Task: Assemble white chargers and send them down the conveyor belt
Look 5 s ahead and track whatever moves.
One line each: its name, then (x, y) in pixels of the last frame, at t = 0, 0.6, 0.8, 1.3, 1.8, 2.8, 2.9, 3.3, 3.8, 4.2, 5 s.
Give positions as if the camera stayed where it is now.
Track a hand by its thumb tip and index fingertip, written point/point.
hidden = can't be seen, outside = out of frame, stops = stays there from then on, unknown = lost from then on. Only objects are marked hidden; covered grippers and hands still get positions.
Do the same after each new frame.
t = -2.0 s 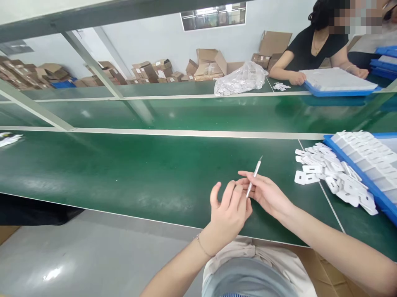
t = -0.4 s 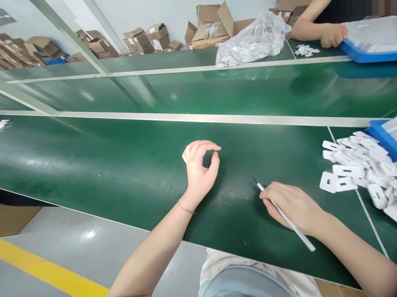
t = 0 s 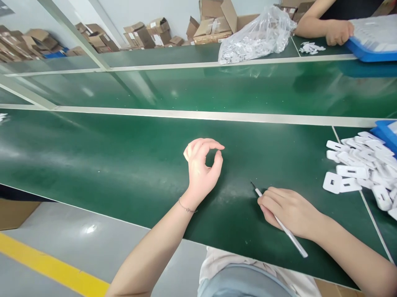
silver craft knife: (279, 220) (280, 219) (280, 219) (280, 220) (296, 182) (287, 181) (283, 179) (254, 172) (264, 185) (265, 189) (272, 175)
left hand: (216, 153)/(224, 152) (216, 153)/(224, 152) (216, 153)/(223, 152) (213, 151)/(220, 151) (211, 150)/(218, 149) (230, 157)/(234, 158) (246, 167)/(248, 168) (264, 179)/(260, 187) (269, 192)/(265, 200) (273, 195)/(264, 202) (274, 188)/(266, 183)
right hand: (263, 200)/(265, 211) (264, 199)/(264, 210) (265, 199)/(264, 211) (267, 199)/(265, 212) (277, 173)/(272, 174) (277, 175)/(270, 165) (275, 177)/(266, 162) (269, 182)/(265, 158) (276, 176)/(267, 174) (278, 174)/(267, 175) (278, 166)/(262, 166)

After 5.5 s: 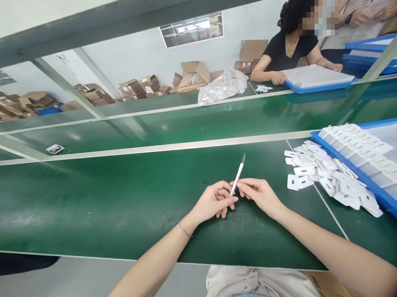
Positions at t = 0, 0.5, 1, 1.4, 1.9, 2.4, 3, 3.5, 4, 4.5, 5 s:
silver craft knife: (236, 179) (241, 178) (242, 179) (241, 179) (244, 176) stops
left hand: (242, 196)/(233, 194) (240, 194)/(237, 195) (240, 192)/(238, 197) (239, 192)/(239, 195) (234, 193)/(236, 189) (233, 194)/(237, 184) (232, 193)/(235, 186) (235, 193)/(237, 186) (236, 194)/(237, 187) (236, 191)/(238, 187) (236, 193)/(237, 192)
right hand: (236, 181)/(231, 188) (240, 178)/(233, 181) (240, 179)/(233, 183) (239, 180)/(233, 183) (244, 175)/(238, 178) (244, 174)/(239, 179) (243, 175)/(239, 180) (244, 175)/(239, 180) (244, 173)/(238, 179) (245, 172)/(238, 178) (247, 170)/(241, 176)

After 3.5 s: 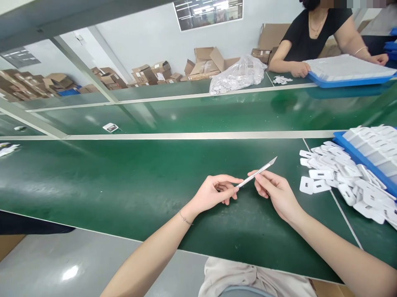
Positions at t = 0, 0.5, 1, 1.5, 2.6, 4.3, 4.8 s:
silver craft knife: (255, 174) (255, 175) (255, 174) (255, 173) (246, 165) (235, 182) (235, 182)
white charger body: (110, 128) (110, 128) (110, 128) (110, 128) (110, 128) (110, 128) (174, 116)
white USB port cover: hidden hidden hidden hidden hidden (308, 188) (305, 199)
left hand: (243, 191)/(244, 184) (244, 193)/(245, 185) (244, 190)/(246, 186) (244, 192)/(244, 190) (242, 185)/(239, 186) (195, 152)/(207, 152) (187, 124)/(185, 119)
right hand: (254, 174)/(247, 178) (255, 172)/(247, 177) (256, 171)/(247, 176) (259, 169)/(250, 174) (255, 173)/(263, 168) (304, 198)/(297, 180) unknown

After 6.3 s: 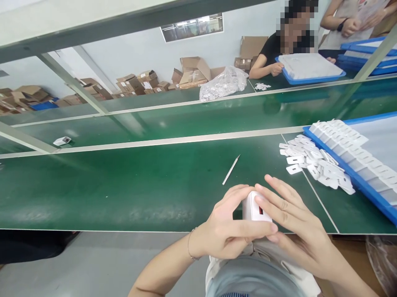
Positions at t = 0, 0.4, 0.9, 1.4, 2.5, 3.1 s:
white USB port cover: (261, 210) (257, 203) (272, 219) (279, 235) (278, 226) (293, 240)
left hand: (255, 228)/(271, 232) (258, 228)/(278, 226) (273, 232)/(290, 236) (285, 244)/(291, 219) (293, 240)/(268, 188) (291, 249)/(263, 191)
right hand: (267, 226)/(255, 195) (267, 229)/(253, 192) (275, 198)/(245, 185) (274, 215)/(251, 205) (280, 221)/(264, 193) (290, 243)/(274, 205)

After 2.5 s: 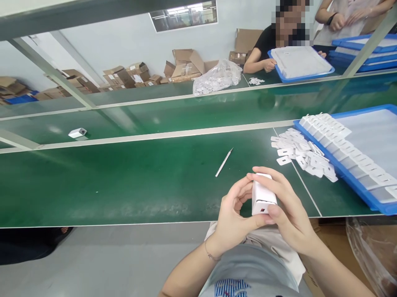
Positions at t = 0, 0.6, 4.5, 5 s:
white charger body: (263, 193) (270, 200) hidden hidden
white USB port cover: (264, 210) (275, 219) hidden hidden
white charger body: (78, 133) (78, 133) (135, 115) (163, 104)
left hand: (277, 221)/(257, 177) (274, 228)/(250, 178) (151, 121)/(146, 118) (172, 113)/(168, 104)
right hand: (265, 204)/(251, 179) (272, 222)/(258, 188) unknown

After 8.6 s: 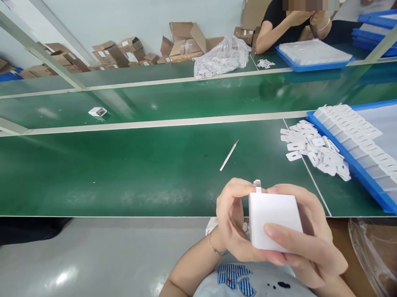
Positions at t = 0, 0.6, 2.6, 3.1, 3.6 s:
white charger body: (275, 221) (266, 186) (383, 138) hidden hidden
white charger body: (97, 111) (97, 111) (97, 111) (97, 111) (169, 58)
left hand: (297, 291)/(259, 193) (264, 197)/(257, 167) unknown
right hand: (286, 242)/(261, 228) (272, 198)/(265, 178) (379, 143)/(384, 138) unknown

